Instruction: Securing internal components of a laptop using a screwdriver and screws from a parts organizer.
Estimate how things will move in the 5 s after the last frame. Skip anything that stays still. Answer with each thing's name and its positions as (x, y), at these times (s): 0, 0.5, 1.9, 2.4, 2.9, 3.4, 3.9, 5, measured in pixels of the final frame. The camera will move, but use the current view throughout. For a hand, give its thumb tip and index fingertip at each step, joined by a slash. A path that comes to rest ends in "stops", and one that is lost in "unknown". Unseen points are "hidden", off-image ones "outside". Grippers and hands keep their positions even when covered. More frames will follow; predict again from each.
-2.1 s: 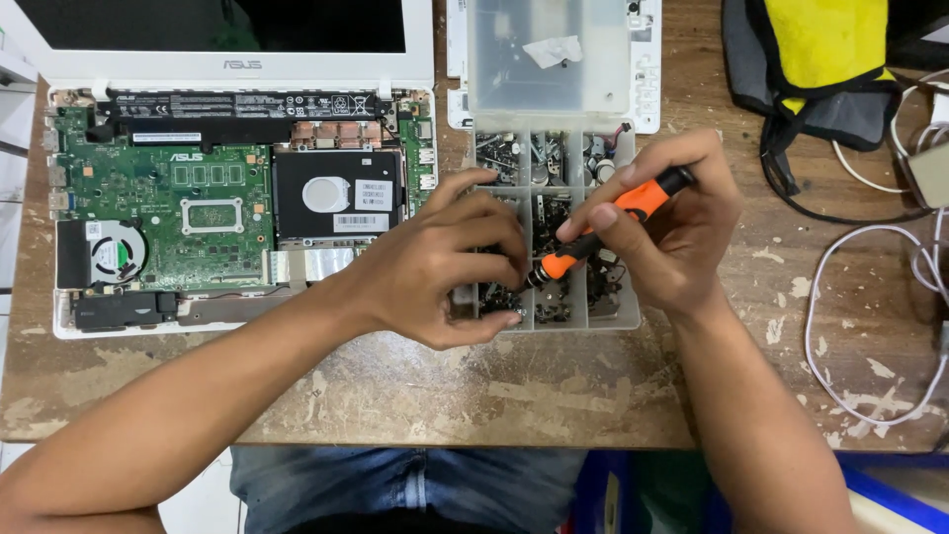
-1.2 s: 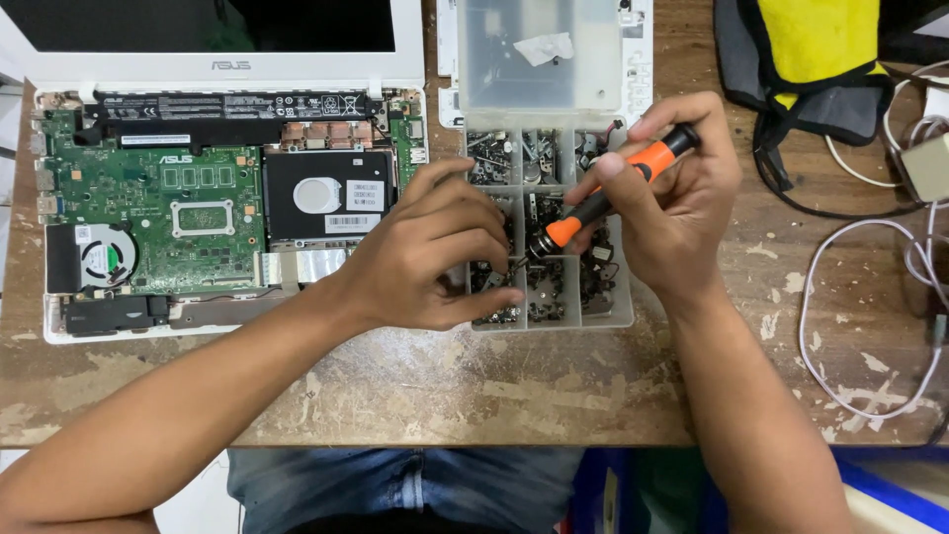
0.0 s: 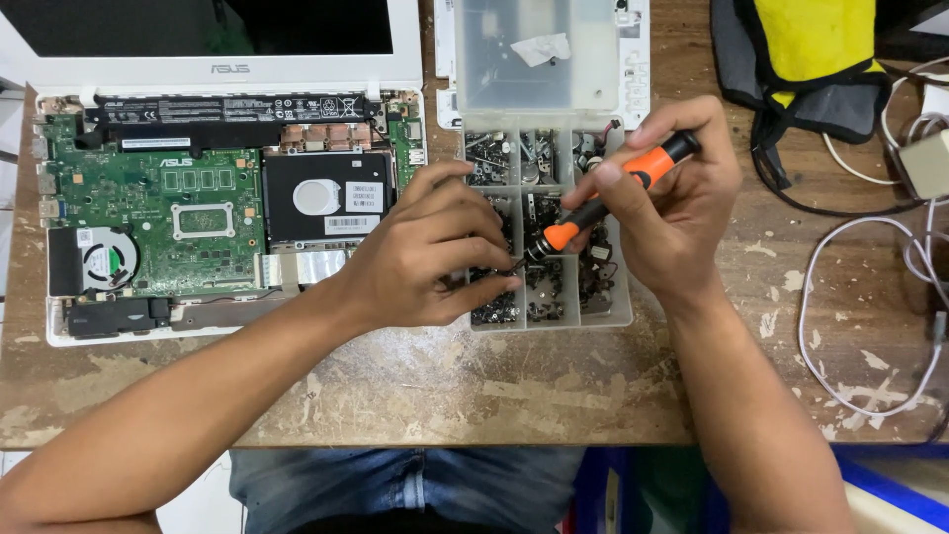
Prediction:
orange and black screwdriver: (608, 196) (619, 204) (630, 211) (630, 211) (661, 187) (680, 176) (658, 183) (603, 172)
clear plastic screw organizer box with lid: (543, 185) (543, 185) (543, 185) (543, 185) (543, 185) (543, 185) (539, 185) (554, 221)
left hand: (521, 294)/(507, 273) (525, 302)/(512, 272) (524, 315)/(511, 275) (519, 293)/(512, 277) (512, 284)/(520, 282) (515, 300)/(517, 281) (471, 268)/(479, 268) (499, 284)/(466, 295)
right hand: (600, 165)/(631, 148) (618, 173)/(648, 157) (636, 186)/(670, 161) (636, 187)/(667, 161) (668, 142)/(700, 121) (685, 131)/(714, 112) (668, 136)/(698, 123) (569, 177)/(642, 104)

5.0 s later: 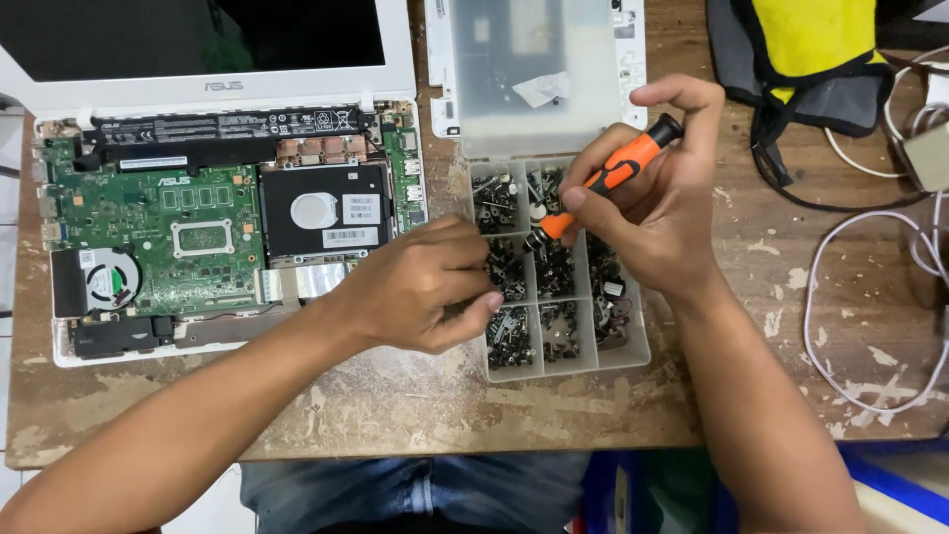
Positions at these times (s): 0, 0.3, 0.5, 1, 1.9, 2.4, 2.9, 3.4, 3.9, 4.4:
orange and black screwdriver: (601, 184) (603, 175) (613, 172) (608, 193) (559, 216) (565, 218) (561, 215) (555, 221) (578, 200) (606, 177)
left hand: (500, 296)/(468, 307) (494, 257)/(473, 264) (496, 263)/(476, 265) (478, 257)/(476, 257) (480, 256)/(472, 258) (459, 243)/(473, 253) (454, 235)/(482, 238) (450, 231)/(479, 236) (471, 239)/(490, 233) (526, 286)/(517, 256)
right hand: (567, 189)/(638, 116) (572, 191)/(630, 104) (581, 185)/(662, 98) (566, 210)/(649, 131) (528, 227)/(564, 162) (531, 222)/(575, 159) (529, 221)/(559, 167) (522, 234)/(539, 180) (541, 214)/(593, 133) (586, 168)/(653, 101)

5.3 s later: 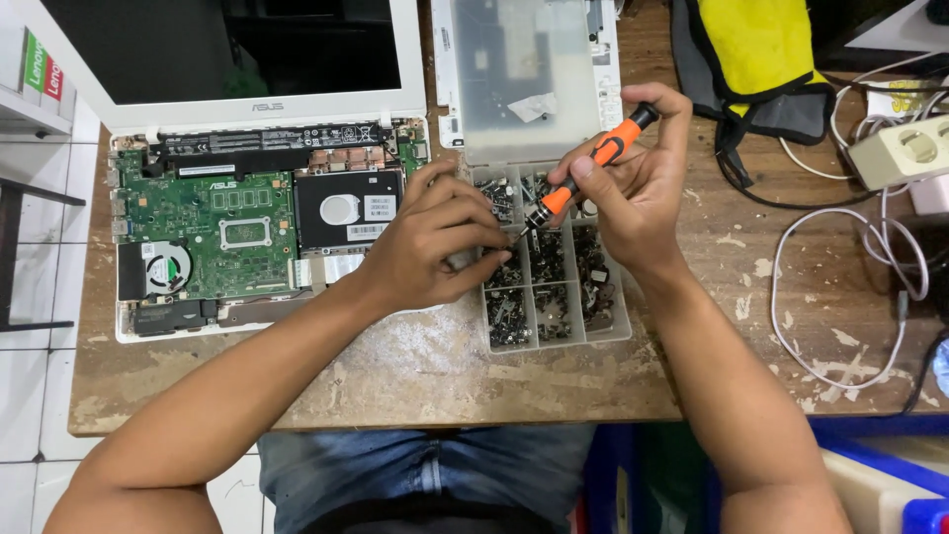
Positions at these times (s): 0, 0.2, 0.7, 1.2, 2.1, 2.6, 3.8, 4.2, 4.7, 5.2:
orange and black screwdriver: (587, 168) (590, 168) (580, 175) (601, 180) (590, 189) (575, 198) (544, 209) (537, 213) (576, 178) (585, 167)
left hand: (511, 264)/(506, 251) (511, 259)/(508, 248) (512, 250)/(510, 236) (471, 237)/(504, 237) (473, 260)/(492, 260) (470, 254)/(502, 241) (468, 251)/(487, 238) (463, 248)/(488, 237) (470, 249)/(495, 235) (515, 267)/(504, 243)
right hand: (576, 161)/(623, 105) (577, 159)/(625, 104) (562, 175)/(608, 121) (581, 172)/(629, 117) (556, 190)/(598, 136) (540, 200)/(577, 147) (517, 220)/(541, 170) (507, 230)/(528, 176) (547, 182)/(590, 124) (565, 159)/(607, 108)

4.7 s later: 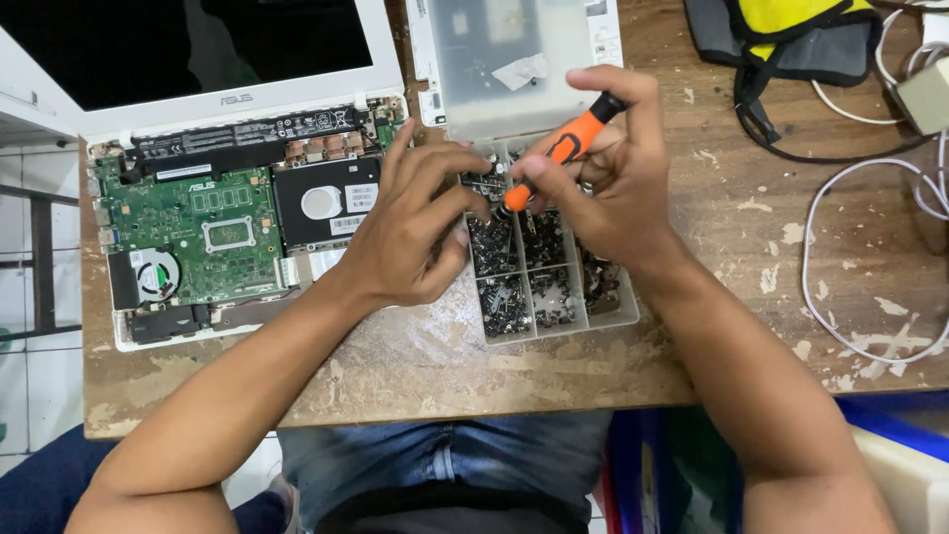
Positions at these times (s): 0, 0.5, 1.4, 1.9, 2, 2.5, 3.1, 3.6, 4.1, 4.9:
orange and black screwdriver: (559, 151) (569, 138) (573, 139) (567, 140) (569, 137) (570, 137) (566, 136) (563, 140) (258, 213) (305, 83)
left hand: (454, 237)/(479, 220) (504, 253)/(490, 228) (505, 256)/(494, 236) (497, 238)/(488, 223) (494, 232)/(492, 219) (486, 218)/(489, 198) (469, 197)/(480, 183) (467, 210)/(467, 160) (271, 198)/(269, 194) (286, 201)/(288, 152)
right hand: (528, 158)/(570, 88) (545, 131)/(590, 67) (549, 134)/(594, 66) (544, 136)/(589, 69) (548, 134)/(593, 66) (547, 136)/(605, 76) (534, 149)/(595, 100) (539, 130)/(618, 81) (261, 234)/(230, 166) (315, 119)/(283, 26)

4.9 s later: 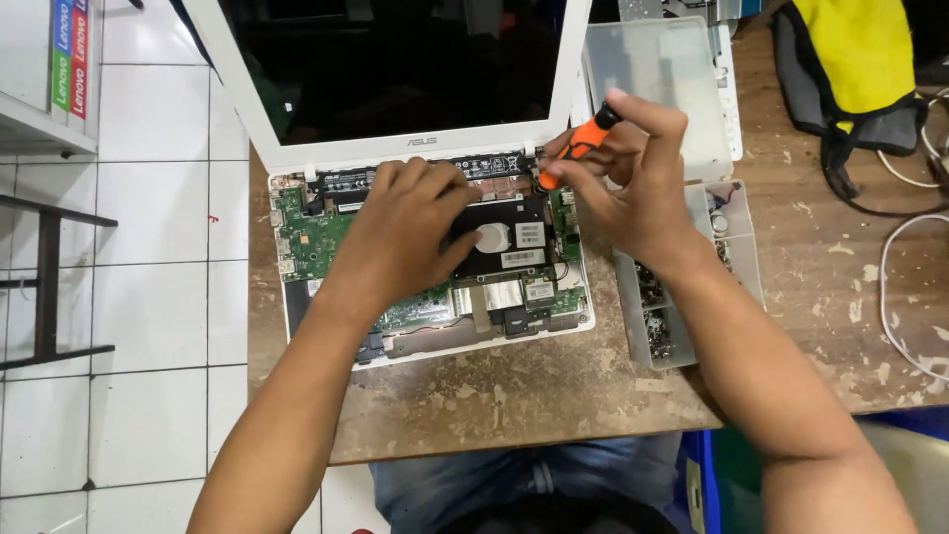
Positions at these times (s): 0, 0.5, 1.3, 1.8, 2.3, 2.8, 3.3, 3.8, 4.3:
orange and black screwdriver: (578, 145) (562, 149) (550, 169) (550, 166) (544, 159) stops
left hand: (477, 238)/(477, 193) (508, 257)/(516, 194) (510, 256)/(517, 195) (511, 256)/(523, 193) (506, 258)/(515, 209) stops
right hand: (552, 172)/(605, 105) (543, 173)/(588, 115) (546, 194)/(569, 145) (530, 195)/(565, 145) (531, 178)/(548, 132) (527, 182)/(559, 141) (524, 181)/(544, 131) (525, 186)/(545, 139) (526, 183)/(554, 144)

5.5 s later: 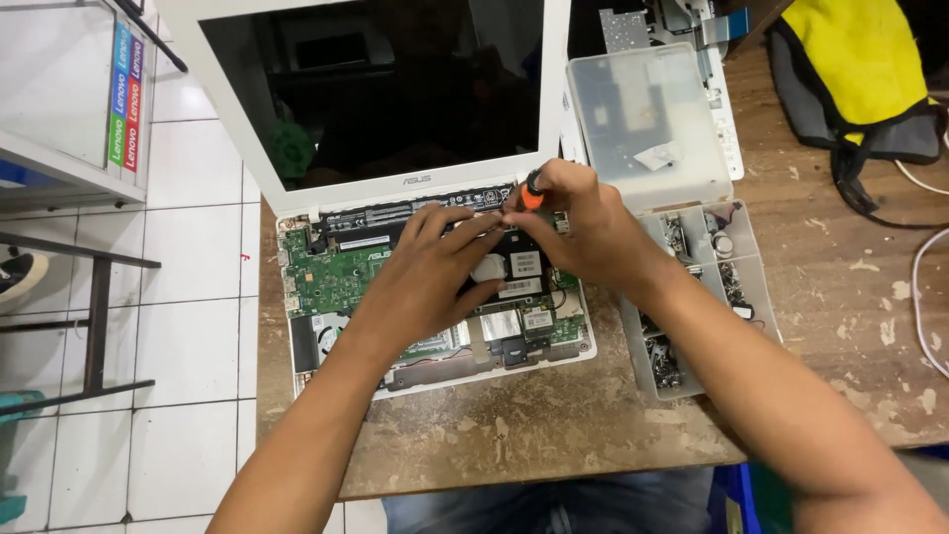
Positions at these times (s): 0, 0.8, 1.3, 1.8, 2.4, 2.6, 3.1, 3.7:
orange and black screwdriver: (531, 196) (533, 199) (543, 195) (532, 200) (616, 149) (617, 152) (589, 173) (612, 157)
left hand: (498, 286)/(501, 236) (498, 290)/(501, 240) (499, 286)/(502, 238) (499, 286)/(505, 238) (477, 246)/(468, 211) (469, 250)/(458, 214) (479, 250)/(465, 214) (487, 262)/(465, 196)
right hand: (510, 216)/(535, 182) (512, 221)/(540, 191) (519, 213)/(560, 184) (508, 222)/(532, 191) (590, 151)/(675, 138) (583, 158)/(665, 135) (563, 191)/(610, 135) (594, 163)/(627, 99)

